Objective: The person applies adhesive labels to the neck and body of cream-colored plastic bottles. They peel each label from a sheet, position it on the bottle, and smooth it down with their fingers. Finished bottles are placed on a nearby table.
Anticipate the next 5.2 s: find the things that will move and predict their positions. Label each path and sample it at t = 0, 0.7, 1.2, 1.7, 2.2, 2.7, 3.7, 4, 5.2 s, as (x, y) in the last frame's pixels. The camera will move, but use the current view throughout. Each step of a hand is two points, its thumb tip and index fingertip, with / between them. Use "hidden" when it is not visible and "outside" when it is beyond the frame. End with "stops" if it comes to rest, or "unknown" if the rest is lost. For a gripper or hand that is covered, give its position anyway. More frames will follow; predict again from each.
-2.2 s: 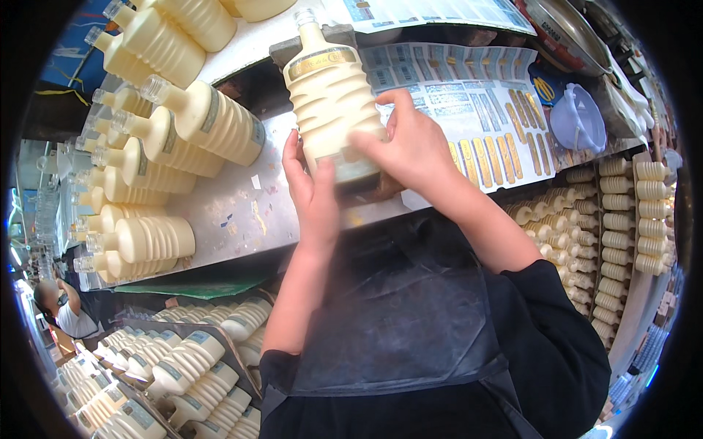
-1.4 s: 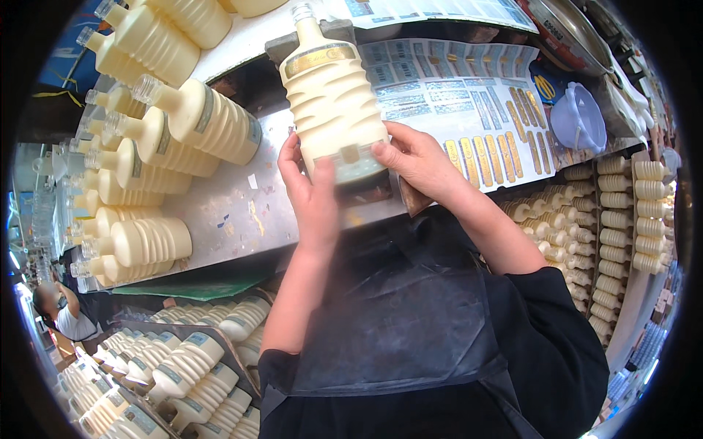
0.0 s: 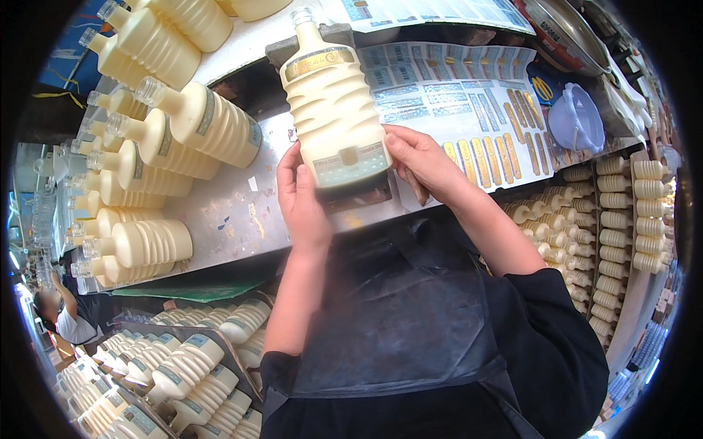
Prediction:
flat brown scraper: (417, 188) (409, 201) (414, 200) (416, 200) (416, 203) (359, 159) (418, 153) (410, 204) (423, 193)
left hand: (296, 163)/(294, 141) (310, 163)/(302, 140) (304, 161)/(302, 138) (307, 165)/(305, 142) (314, 157)/(302, 139) (309, 158)/(303, 138) (301, 158)/(300, 136) (313, 157)/(303, 137) (361, 176)/(313, 141)
right hand: (386, 134)/(369, 131) (379, 144)/(368, 128) (385, 140)/(369, 125) (386, 143)/(372, 127) (383, 148)/(373, 136) (376, 154)/(363, 132) (417, 128)/(403, 122) (374, 151)/(375, 134) (394, 137)/(379, 130)

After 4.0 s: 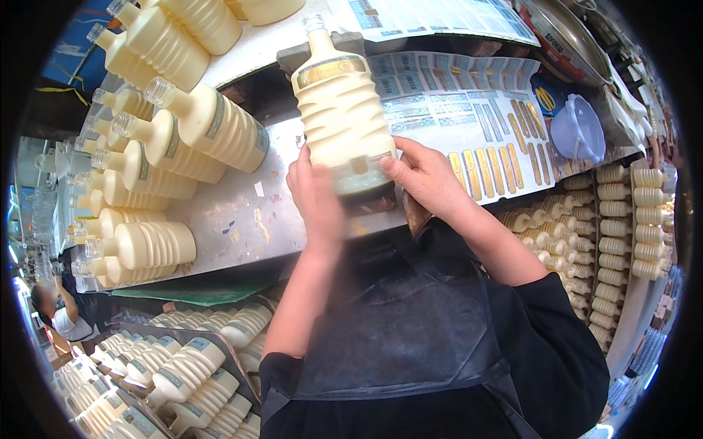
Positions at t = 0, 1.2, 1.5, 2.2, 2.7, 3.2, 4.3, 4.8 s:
flat brown scraper: (415, 213) (427, 202) (438, 185) (414, 177) (390, 170) (381, 195) (394, 181) (383, 166)
left hand: (319, 165)/(309, 145) (367, 184)/(320, 148) (372, 185)/(324, 150) (367, 183)/(324, 150) (365, 188)/(325, 151) (357, 190)/(312, 155) (315, 170)/(303, 150) (307, 170)/(302, 149)
right hand: (381, 160)/(381, 143) (400, 147)/(385, 139) (422, 131)/(402, 140) (387, 210)/(374, 201) (395, 171)/(399, 152) (390, 177)/(394, 161) (404, 164)/(406, 149) (398, 162)/(396, 139)

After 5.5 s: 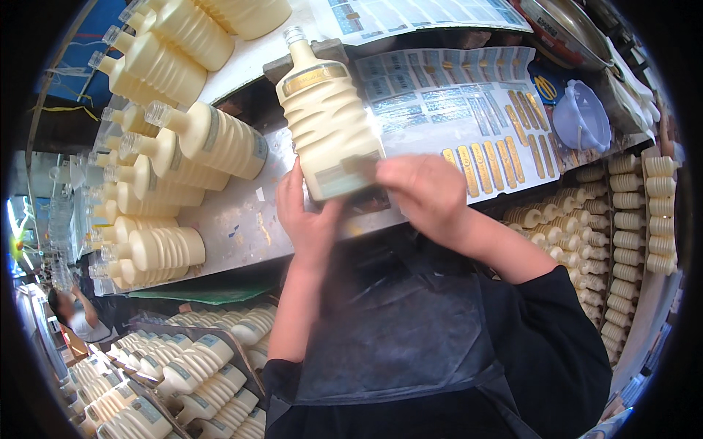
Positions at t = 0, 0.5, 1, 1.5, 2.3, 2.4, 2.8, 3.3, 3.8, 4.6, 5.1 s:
flat brown scraper: (361, 168) (373, 169) (385, 170) (396, 171) (386, 170) (363, 193) (393, 169) (360, 196) (346, 182) (384, 172) (401, 168)
left hand: (343, 191)/(298, 157) (353, 182)/(312, 154) (356, 183)/(314, 154) (346, 193)/(300, 159) (297, 174)/(296, 152) (306, 171)/(297, 151) (311, 173)/(301, 150) (300, 175)/(300, 152) (311, 175)/(307, 151) (297, 179)/(305, 151) (319, 173)/(312, 155)
right hand: (394, 180)/(386, 172) (374, 203)/(356, 184) (361, 201)/(350, 184) (396, 154)/(399, 140) (391, 159)/(394, 144) (373, 174)/(375, 156) (398, 154)/(399, 140) (392, 193)/(380, 184) (379, 206)/(362, 196) (338, 221)/(319, 212) (402, 159)/(411, 152)

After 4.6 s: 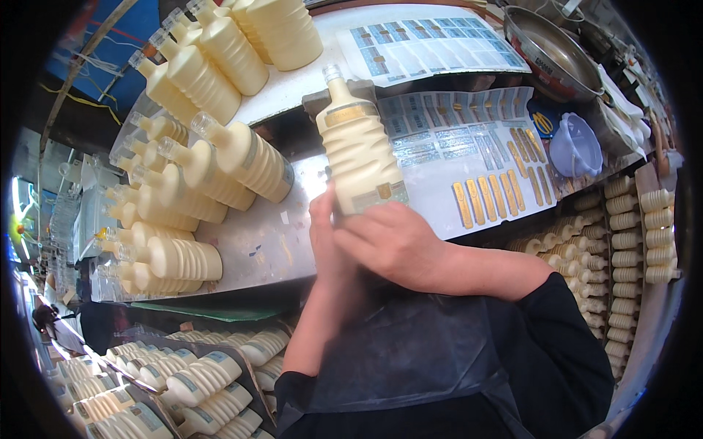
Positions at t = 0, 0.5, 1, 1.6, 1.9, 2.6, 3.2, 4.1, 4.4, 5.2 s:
cream ribbed bottle with gold and blue labels: (359, 154) (358, 155) (350, 163) (358, 164) (367, 157) (362, 161) (296, 221) (204, 242) stops
cream ribbed bottle: (181, 260) (181, 260) (181, 260) (181, 260) (181, 260) (181, 260) (181, 260) (190, 264) (183, 277) (367, 171)
flat brown scraper: (403, 202) (416, 199) (349, 130) (405, 128) (413, 162) (423, 177) (454, 225) (432, 221) (440, 222) (436, 227)
left hand: (325, 204)/(331, 180) (343, 200)/(336, 185) (349, 207)/(333, 187) (369, 223)/(333, 188) (387, 216)/(366, 183) (333, 120)/(322, 108) (273, 202)/(251, 201) (147, 237)/(127, 244) (146, 272)/(129, 278) (329, 104)/(307, 76)
right hand: (365, 241)/(351, 232) (417, 191)/(424, 185) (357, 121)/(362, 105) (407, 106)/(399, 104) (384, 112)/(374, 137) (381, 149)/(375, 123) (418, 193)/(401, 145) (393, 193)/(383, 178) (401, 195)/(392, 183) (388, 205)/(381, 159)

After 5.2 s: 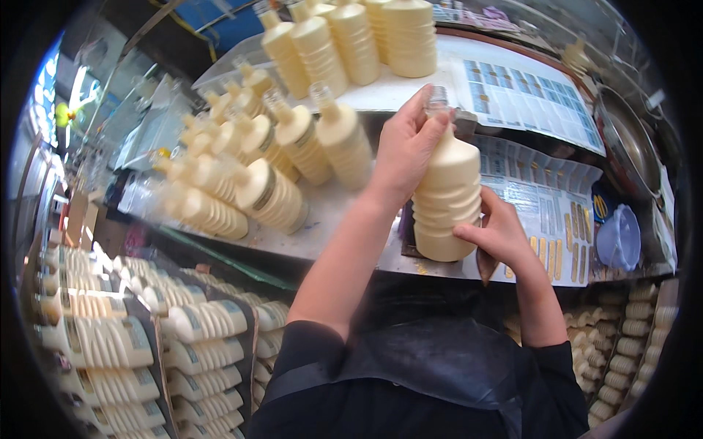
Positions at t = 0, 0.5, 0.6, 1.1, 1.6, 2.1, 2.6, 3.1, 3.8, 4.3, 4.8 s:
cream ribbed bottle: (447, 192) (436, 180) (436, 179) (438, 182) (436, 179) (439, 177) (451, 173) (451, 173) (434, 181) (432, 183) (442, 177)
flat brown scraper: (485, 263) (468, 256) (468, 256) hidden hidden hidden (508, 312) (507, 292) (641, 178) (653, 174) (564, 288)
gold label strip: (509, 253) (509, 253) (509, 253) (509, 253) (509, 253) (508, 251) (510, 255) (501, 234) (631, 151) hidden hidden
left hand: (439, 121)/(424, 89) (438, 194)/(407, 157) (437, 196)/(406, 158) (435, 206)/(405, 161) (431, 196)/(399, 158) (432, 197)/(402, 162) (466, 243)/(465, 219) (496, 230)/(500, 224) (421, 187)/(395, 146) (425, 192)/(392, 151) (427, 179)/(401, 138)
right hand: (454, 229)/(459, 187) (456, 201)/(456, 184) (457, 201)/(459, 181) (529, 223)/(528, 216) (500, 293)/(507, 276) (507, 287)/(505, 269) (507, 271)/(504, 265) (499, 246)/(494, 221) (640, 154)/(642, 159) (632, 149)/(632, 154) (549, 248)/(550, 259)

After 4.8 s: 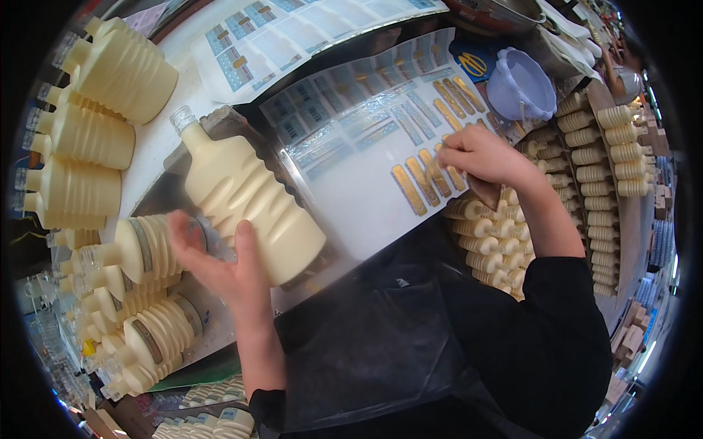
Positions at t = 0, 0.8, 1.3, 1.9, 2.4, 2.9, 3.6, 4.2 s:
cream ribbed bottle: (250, 205) (233, 208) (233, 208) (239, 201) stops
flat brown scraper: (485, 191) (376, 227) (307, 195) (306, 200) (305, 202) (306, 199) (306, 197) (284, 141)
gold label strip: hidden (261, 217) (218, 171) (224, 168) (224, 171) (223, 170) (225, 169) (231, 169)
left hand: (236, 225)/(180, 208) (251, 228)/(250, 232) (197, 183)/(200, 192) (211, 171)/(200, 165) (208, 177)/(201, 167) (207, 177)/(201, 166) (206, 177)/(201, 166) (199, 178)/(202, 164)
right hand: (439, 161)/(449, 167) (298, 187)/(301, 182) (249, 146)/(263, 152) (252, 151)/(255, 148) (242, 159)/(243, 146) (242, 152)/(242, 145) (249, 142)/(244, 145) (282, 127)/(275, 108)

